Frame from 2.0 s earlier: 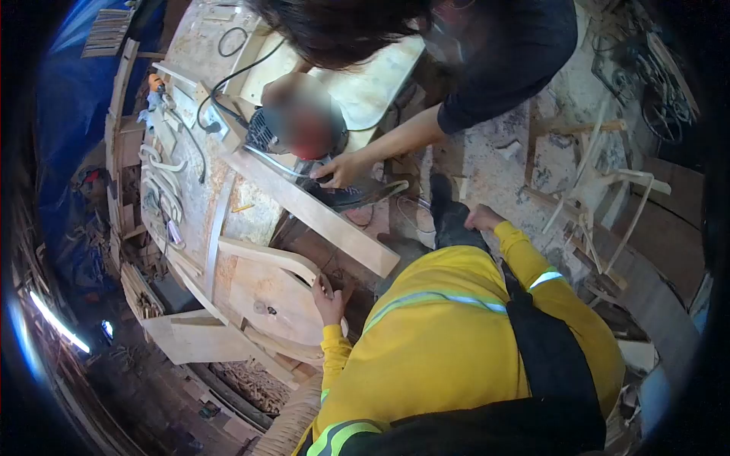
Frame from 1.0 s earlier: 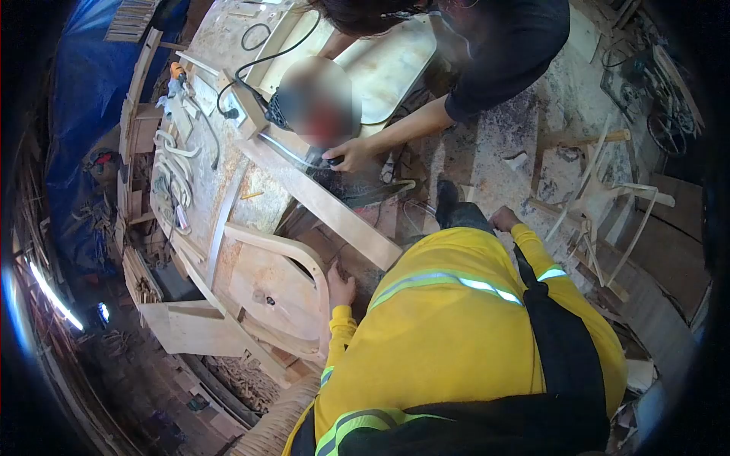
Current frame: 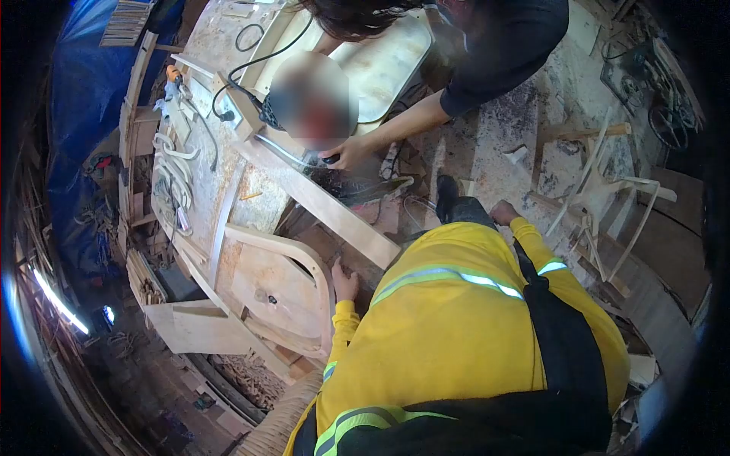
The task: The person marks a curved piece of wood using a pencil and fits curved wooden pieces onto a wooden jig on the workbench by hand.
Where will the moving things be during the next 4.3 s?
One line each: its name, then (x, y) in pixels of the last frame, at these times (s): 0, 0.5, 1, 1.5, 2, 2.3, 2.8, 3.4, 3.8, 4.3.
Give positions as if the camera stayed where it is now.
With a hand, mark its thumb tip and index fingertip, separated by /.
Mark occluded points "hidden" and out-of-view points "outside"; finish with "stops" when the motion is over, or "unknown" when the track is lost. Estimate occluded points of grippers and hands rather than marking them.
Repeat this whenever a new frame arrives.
left hand: (354, 274)/(339, 257) (356, 273)/(342, 257) (356, 271)/(343, 255) (358, 268)/(345, 252) (357, 266)/(345, 249) (358, 266)/(345, 251) (351, 275)/(340, 257) (340, 267)/(335, 248) (349, 282)/(344, 263) (372, 300)/(363, 283)
right hand: (491, 218)/(495, 219) (494, 219)/(496, 220) (492, 219)/(495, 220) (494, 220)/(497, 222) (497, 222)/(498, 223) (494, 225)/(496, 226) (483, 237)/(484, 239) (474, 267)/(478, 266) (479, 275)/(482, 276) (500, 265)/(502, 267)

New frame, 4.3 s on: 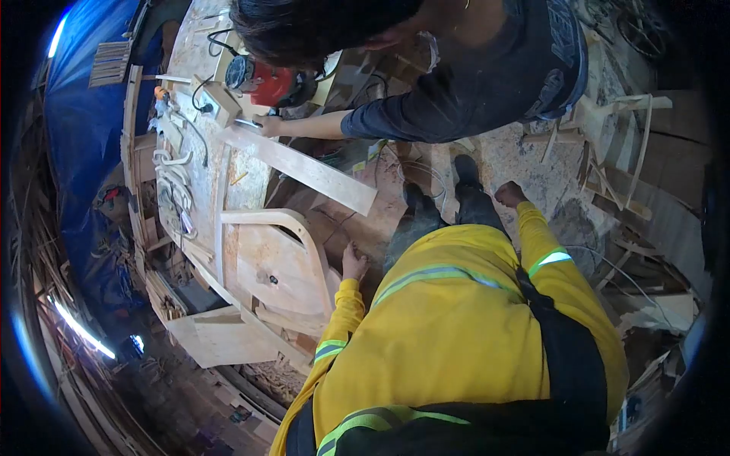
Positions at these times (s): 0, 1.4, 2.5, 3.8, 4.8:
left hand: (363, 256)/(352, 240) (373, 259)/(359, 244) (373, 259)/(359, 245) (375, 258)/(361, 245) (378, 253)/(367, 245)
right hand: (495, 197)/(499, 199) (499, 191)/(503, 195) (499, 186)/(503, 191) (500, 186)/(503, 191) (507, 184)/(511, 188)

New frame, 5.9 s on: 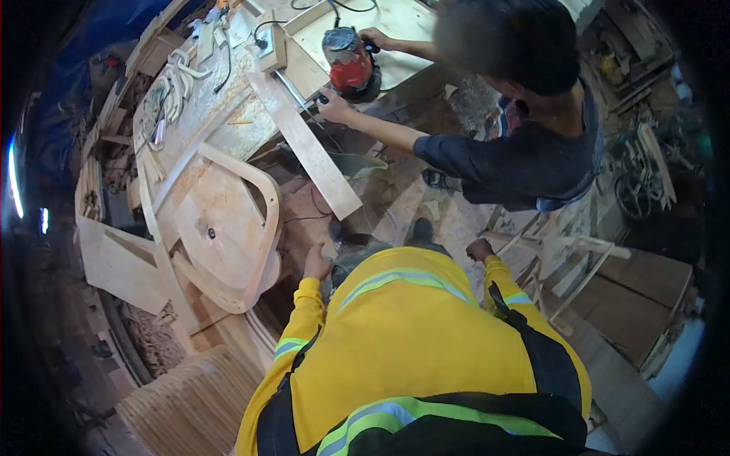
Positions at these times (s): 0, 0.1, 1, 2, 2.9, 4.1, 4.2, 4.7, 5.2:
left hand: (327, 257)/(322, 242) (315, 249)/(309, 235) (211, 258)/(203, 255) (214, 253)/(204, 255) (231, 243)/(218, 245) (238, 245)/(223, 246) stops
right hand: (465, 253)/(468, 256) (463, 250)/(465, 254) (356, 231)/(361, 222) (375, 244)/(380, 239) (394, 257)/(396, 259) stops

